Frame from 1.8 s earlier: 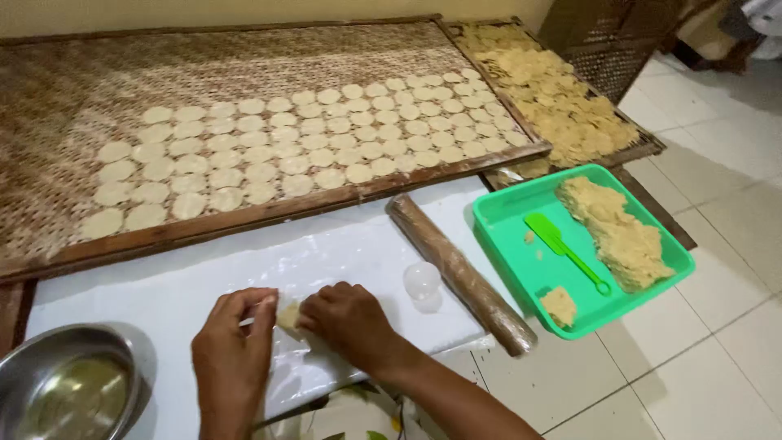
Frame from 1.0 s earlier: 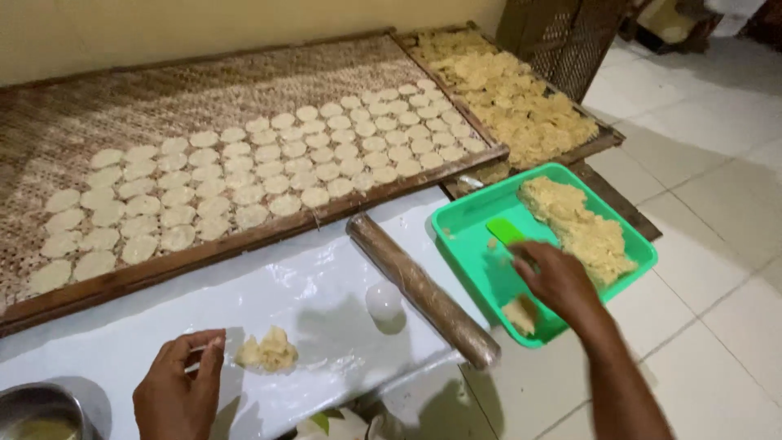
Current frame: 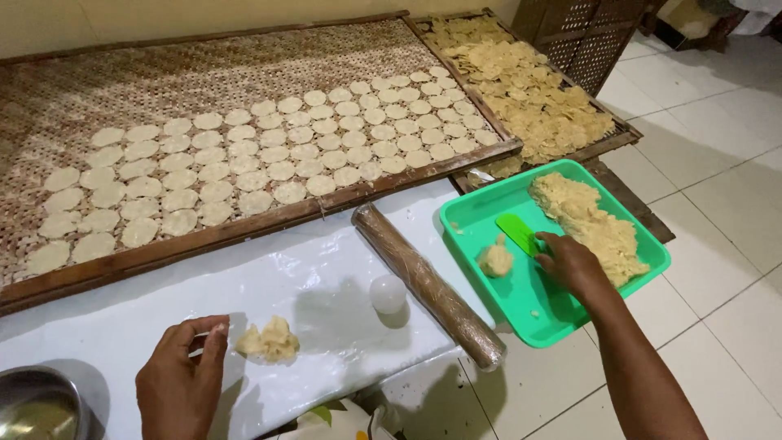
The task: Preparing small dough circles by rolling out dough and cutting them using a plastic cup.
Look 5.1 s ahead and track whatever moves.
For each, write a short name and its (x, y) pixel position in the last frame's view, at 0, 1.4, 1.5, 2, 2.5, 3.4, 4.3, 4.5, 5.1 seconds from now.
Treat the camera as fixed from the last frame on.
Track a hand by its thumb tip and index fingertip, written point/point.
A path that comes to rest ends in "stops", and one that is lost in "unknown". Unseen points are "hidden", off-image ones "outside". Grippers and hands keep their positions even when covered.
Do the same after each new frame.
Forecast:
green plastic spatula: (533, 247) (525, 262) (519, 265) (512, 264) (501, 264) (513, 275) (521, 259) (462, 272) (276, 357)
small piece of dough: hidden hidden hidden hidden hidden hidden (506, 230) (446, 242) (260, 327)
left hand: (220, 326)/(223, 325) (230, 324)/(233, 322) (231, 325)/(234, 324) (232, 323)/(233, 319) (231, 324)/(231, 318) (212, 361)/(214, 352) (187, 377)/(189, 368) (175, 380)/(180, 370) (157, 410)/(162, 396)
right hand: (538, 260)/(539, 236) (537, 278)/(534, 264) (538, 285)/(530, 269) (539, 294)/(522, 269) (516, 286)/(513, 276) (532, 293)/(531, 286) (520, 247)/(515, 271) (467, 263)/(465, 283) (317, 367)/(271, 327)

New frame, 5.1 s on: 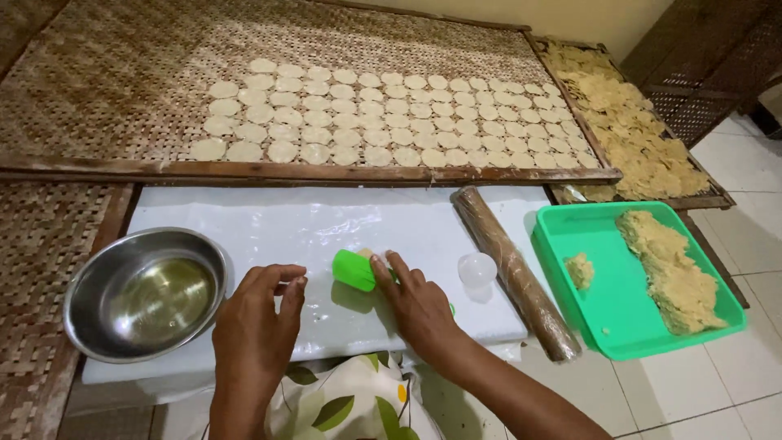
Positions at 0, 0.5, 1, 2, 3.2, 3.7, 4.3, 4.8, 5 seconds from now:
plastic-wrapped wooden rolling pin: (514, 273) (514, 273) (514, 273) (521, 253) (382, 284) (378, 246) (380, 271) (380, 279) (389, 266)
green plastic spatula: (381, 280) (479, 218) (593, 273) stops
pale yellow dough: (367, 271) (367, 271) (367, 271) (367, 271) (367, 262) (372, 276) (376, 293) (374, 302) (373, 304)
left hand: (301, 282)/(299, 276) (316, 276)/(315, 271) (316, 270)/(319, 263) (344, 260)/(335, 257) (358, 275)/(344, 235) (349, 199)/(342, 158) (357, 248)/(347, 207) (330, 300)/(341, 257) (338, 296)/(342, 245)
right hand: (402, 305)/(377, 256) (485, 219)/(472, 206) (527, 266)/(531, 246) (518, 300)/(543, 262) (385, 276)/(382, 246) (378, 207)/(375, 179) (379, 254)/(377, 215) (418, 300)/(393, 255) (430, 293)/(404, 245)

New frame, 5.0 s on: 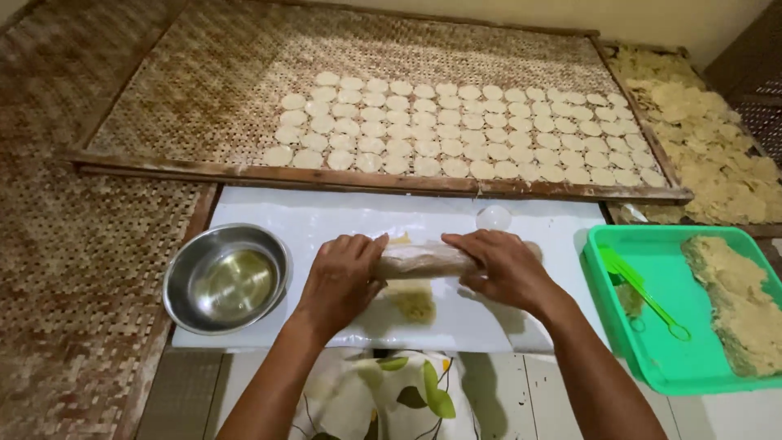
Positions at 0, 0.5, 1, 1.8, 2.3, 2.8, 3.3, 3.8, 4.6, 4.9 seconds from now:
plastic-wrapped wooden rolling pin: (426, 259) (424, 276) (424, 269) (419, 251) (425, 278) (403, 206) (398, 209) (409, 260) (412, 271) (411, 290)
pale yellow dough: (409, 293) (408, 254) (407, 250) (408, 273) (404, 259) (401, 274) (399, 268) (400, 259) stops
left hand: (378, 283)/(384, 237) (397, 272)/(382, 227) (390, 255)/(382, 213) (386, 227)/(377, 186) (396, 298)/(380, 252) (356, 255)/(338, 201) (354, 262)/(328, 202) (362, 297)/(355, 241) (380, 262)/(359, 230) (384, 301)/(361, 259)
right hand: (464, 288)/(442, 240) (438, 261)/(432, 229) (437, 252)/(432, 218) (432, 219)/(429, 191) (441, 283)/(443, 242) (448, 303)/(446, 276) (425, 298)/(421, 286) (470, 269)/(455, 253) (438, 246)/(428, 221) (446, 290)/(448, 254)

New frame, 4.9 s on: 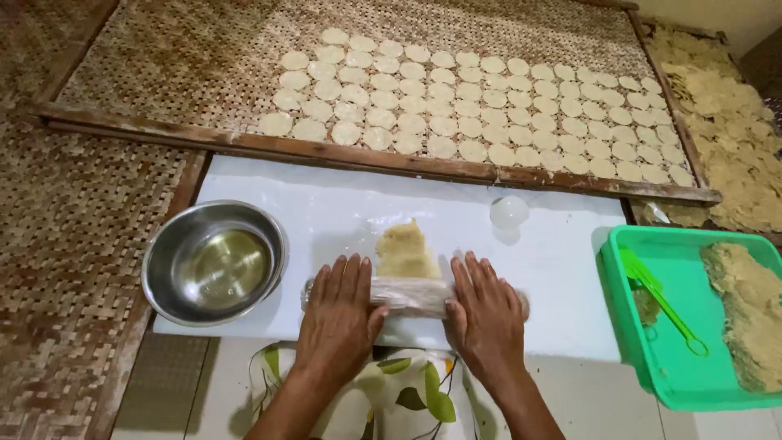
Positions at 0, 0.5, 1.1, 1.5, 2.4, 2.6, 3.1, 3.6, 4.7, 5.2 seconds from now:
plastic-wrapped wooden rolling pin: (415, 297) (418, 247) (416, 277) (413, 310) (418, 329) (418, 305) (419, 253) (419, 280) (421, 282) (414, 235)
pale yellow dough: (406, 259) (410, 275) (407, 256) (406, 271) (409, 277) (407, 261) (407, 235) (410, 255) (410, 254) (411, 279)
left hand: (385, 309)/(362, 261) (394, 199)/(383, 157) (389, 256)/(372, 220) (381, 318)/(369, 270) (401, 352)/(374, 285) (399, 311)/(375, 257) (384, 202)/(371, 161) (389, 260)/(376, 217) (397, 303)/(383, 245) (404, 186)/(388, 142)
right hand: (453, 300)/(458, 261) (445, 203)/(447, 174) (444, 261)/(448, 226) (434, 329)/(454, 283) (445, 351)/(447, 297) (442, 309)/(447, 264) (442, 206)/(439, 175) (442, 262)/(440, 227) (452, 305)/(445, 255) (447, 187)/(452, 161)

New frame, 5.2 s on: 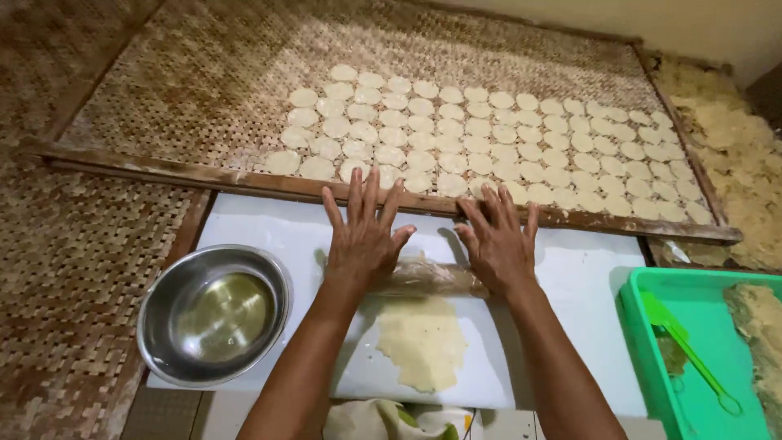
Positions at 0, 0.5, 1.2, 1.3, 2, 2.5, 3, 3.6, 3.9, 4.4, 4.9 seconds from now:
plastic-wrapped wooden rolling pin: (424, 279) (426, 286) (428, 305) (428, 307) (436, 349) (437, 364) (434, 303) (428, 287) (428, 288) (429, 381) (422, 328)
pale yellow dough: (420, 328) (422, 325) (424, 331) (425, 333) (420, 318) (417, 323) (415, 349) (406, 336) (407, 335) (412, 322) (413, 304)
left hand: (414, 228)/(397, 180) (409, 252)/(397, 207) (404, 285)/(380, 249) (404, 290)/(381, 256) (403, 362)/(387, 313) (403, 394)/(395, 338) (387, 339)/(377, 279) (373, 336)/(351, 266) (372, 338)/(353, 268) (391, 413)/(389, 337) (390, 297)/(381, 249)
right hand: (459, 226)/(464, 197) (457, 246)/(461, 209) (463, 281)/(462, 243) (463, 286)/(464, 247) (468, 353)/(483, 304) (473, 389)/(487, 334) (433, 410)/(444, 374) (437, 358)/(433, 344) (441, 347)/(429, 337) (490, 353)/(480, 326) (455, 275)/(450, 247)

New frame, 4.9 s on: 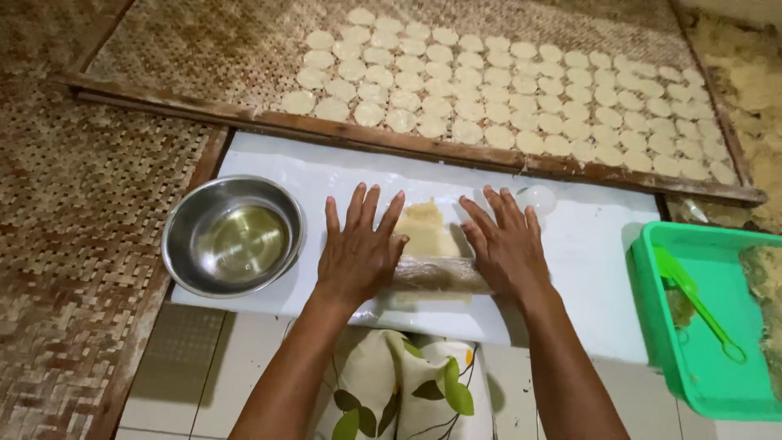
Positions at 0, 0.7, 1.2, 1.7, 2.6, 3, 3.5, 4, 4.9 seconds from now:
plastic-wrapped wooden rolling pin: (434, 274) (436, 299) (436, 252) (434, 270) (435, 298) (431, 304) (433, 267) (434, 222) (435, 240)
pale yellow dough: (426, 248) (426, 255) (425, 269) (424, 245) (424, 255) (422, 264) (425, 286) (425, 266) (428, 270)
left hand: (404, 241)/(398, 193) (395, 280)/(388, 241) (385, 190)/(387, 146) (386, 235)/(382, 191) (390, 275)/(378, 231) (395, 290)/(382, 243) (411, 231)/(394, 189) (409, 155)/(407, 114) (411, 195)/(406, 148)
right hand: (468, 226)/(464, 200) (477, 269)/(471, 236) (465, 197)/(470, 171) (459, 232)/(454, 203) (461, 279)/(470, 236) (476, 289)/(484, 246) (466, 244)/(470, 209) (470, 165)/(475, 141) (462, 201)/(466, 164)

